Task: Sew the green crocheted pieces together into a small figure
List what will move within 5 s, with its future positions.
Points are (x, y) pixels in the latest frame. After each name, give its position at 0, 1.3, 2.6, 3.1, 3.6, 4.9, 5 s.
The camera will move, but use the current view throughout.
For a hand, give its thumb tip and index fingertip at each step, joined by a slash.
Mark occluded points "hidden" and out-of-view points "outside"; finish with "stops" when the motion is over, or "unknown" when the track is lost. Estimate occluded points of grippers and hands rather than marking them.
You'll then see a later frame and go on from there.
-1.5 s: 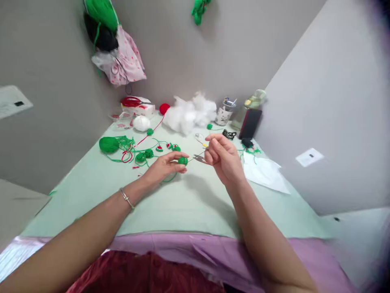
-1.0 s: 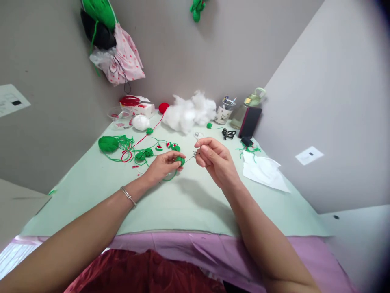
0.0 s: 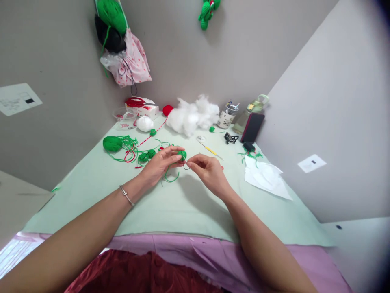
small green crocheted ball with yarn tail: (182, 155) (183, 156) (185, 165) (185, 161) (182, 158) (187, 167) (188, 167)
metal sewing needle: (186, 161) (185, 161) (199, 153) (198, 153) (191, 159) (194, 165) (194, 165)
left hand: (184, 156)/(185, 151) (183, 157)/(184, 152) (188, 169)/(190, 163) (187, 167)/(188, 158) (184, 164)/(184, 154) (188, 173)/(191, 163) (188, 172)/(191, 163)
right hand: (188, 163)/(187, 168) (186, 163)/(186, 168) (201, 149)/(202, 154) (201, 153)/(199, 155) (196, 159)/(192, 163) (195, 164)/(194, 167) (195, 163)/(194, 166)

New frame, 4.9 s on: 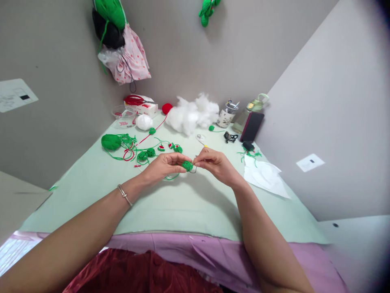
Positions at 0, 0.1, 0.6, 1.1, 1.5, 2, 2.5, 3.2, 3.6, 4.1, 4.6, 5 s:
small green crocheted ball with yarn tail: (187, 166) (187, 166) (188, 167) (189, 167) (188, 163) (181, 162) (180, 160) (185, 158) (182, 161) (186, 165) (186, 173) (185, 173)
metal sewing needle: (193, 164) (193, 164) (194, 164) (194, 164) (192, 161) (200, 158) (211, 153) (192, 154) (192, 154) (191, 154) (185, 159) (183, 163)
left hand: (188, 172)/(191, 162) (188, 171)/(191, 162) (188, 171)/(193, 162) (189, 171)/(193, 163) (188, 167)/(189, 159) (189, 166)/(186, 163) (185, 165)/(184, 160) (186, 161)/(186, 153) (187, 166)/(187, 159) (188, 169)/(189, 164) (184, 159)/(182, 158) (183, 156)/(181, 154)
right hand: (195, 163)/(194, 166) (195, 162)/(193, 165) (200, 163)/(193, 165) (198, 163)/(193, 166) (194, 162)/(193, 164) (195, 164)/(184, 164) (210, 149)/(208, 155) (196, 152)/(196, 155) (188, 161)/(181, 162) (196, 156)/(195, 160) (186, 161)/(186, 163) (185, 164)/(183, 166)

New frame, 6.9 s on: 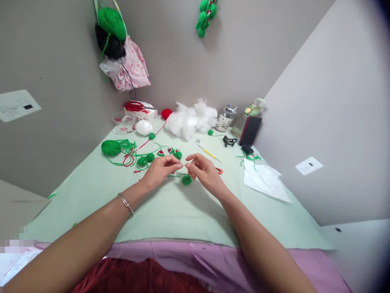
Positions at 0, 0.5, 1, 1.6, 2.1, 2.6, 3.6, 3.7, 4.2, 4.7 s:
left hand: (184, 166)/(180, 169) (183, 164)/(181, 167) (187, 171)/(184, 173) (187, 173)/(183, 175) (185, 165)/(181, 167) (184, 162)/(180, 170) (188, 171)/(188, 174) stops
right hand: (187, 165)/(186, 163) (188, 165)/(187, 169) stops

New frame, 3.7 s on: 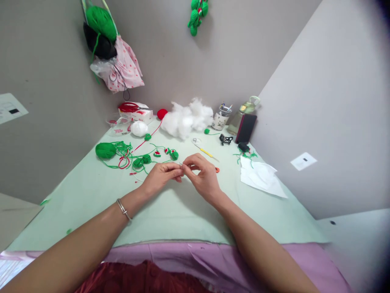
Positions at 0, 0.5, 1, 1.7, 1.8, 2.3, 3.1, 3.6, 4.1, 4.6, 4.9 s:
left hand: (185, 171)/(184, 175) (185, 171)/(185, 174) (185, 171)/(184, 176) (184, 172)/(185, 175) (185, 171)/(185, 174) (187, 175)/(188, 180) (180, 163)/(185, 175) (178, 160)/(181, 162) (178, 165)/(185, 160) stops

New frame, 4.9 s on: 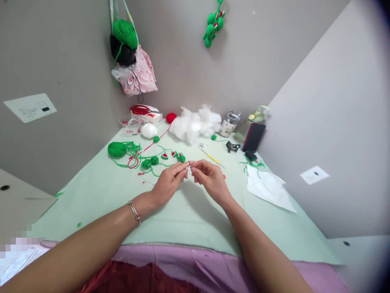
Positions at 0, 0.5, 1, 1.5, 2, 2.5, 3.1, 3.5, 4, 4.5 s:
left hand: (186, 170)/(195, 164) (186, 171)/(195, 164) (186, 171)/(194, 163) (188, 171)/(196, 166) (185, 172)/(191, 168) (185, 172)/(192, 169) (186, 169)/(185, 169) (187, 168)/(185, 171) (185, 170)/(182, 173) (182, 168)/(179, 170)
right hand: (191, 168)/(191, 170) (191, 168)/(192, 173) (190, 169)/(192, 173) (190, 169)/(191, 173) (189, 171)/(190, 175) (189, 172)/(189, 174) (187, 173)/(188, 175) (187, 173)/(187, 176) (187, 174)/(187, 177) (190, 170)/(190, 173)

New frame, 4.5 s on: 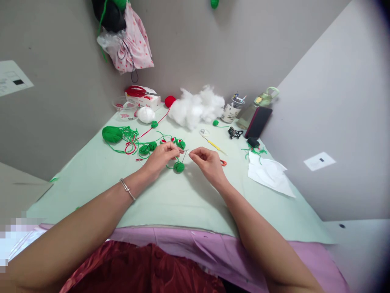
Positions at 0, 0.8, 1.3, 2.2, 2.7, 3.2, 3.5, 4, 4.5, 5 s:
small green crocheted ball with yarn tail: (179, 167) (181, 162) (181, 163) (181, 150) (181, 149) (182, 148) (183, 149) (185, 152) (185, 148) (186, 151)
metal sewing needle: (188, 155) (191, 151) (197, 147) (191, 149) (189, 153) (189, 154) (189, 153) (190, 154) stops
left hand: (181, 153)/(179, 155) (185, 167)/(184, 158) (184, 169)/(185, 159) (186, 156)/(184, 147) (184, 155)/(186, 146) (185, 155)/(182, 146) (187, 154)/(186, 146) (189, 157)/(190, 150) (187, 153)/(185, 145) (189, 155)/(186, 149)
right hand: (190, 155)/(191, 159) (194, 152)/(195, 155) (199, 147)/(200, 151) (195, 152)/(191, 153) (195, 155)/(188, 156) (196, 156)/(189, 157) (195, 155)/(189, 157) (192, 156)/(192, 159) (195, 154)/(190, 154) (192, 154)/(193, 157)

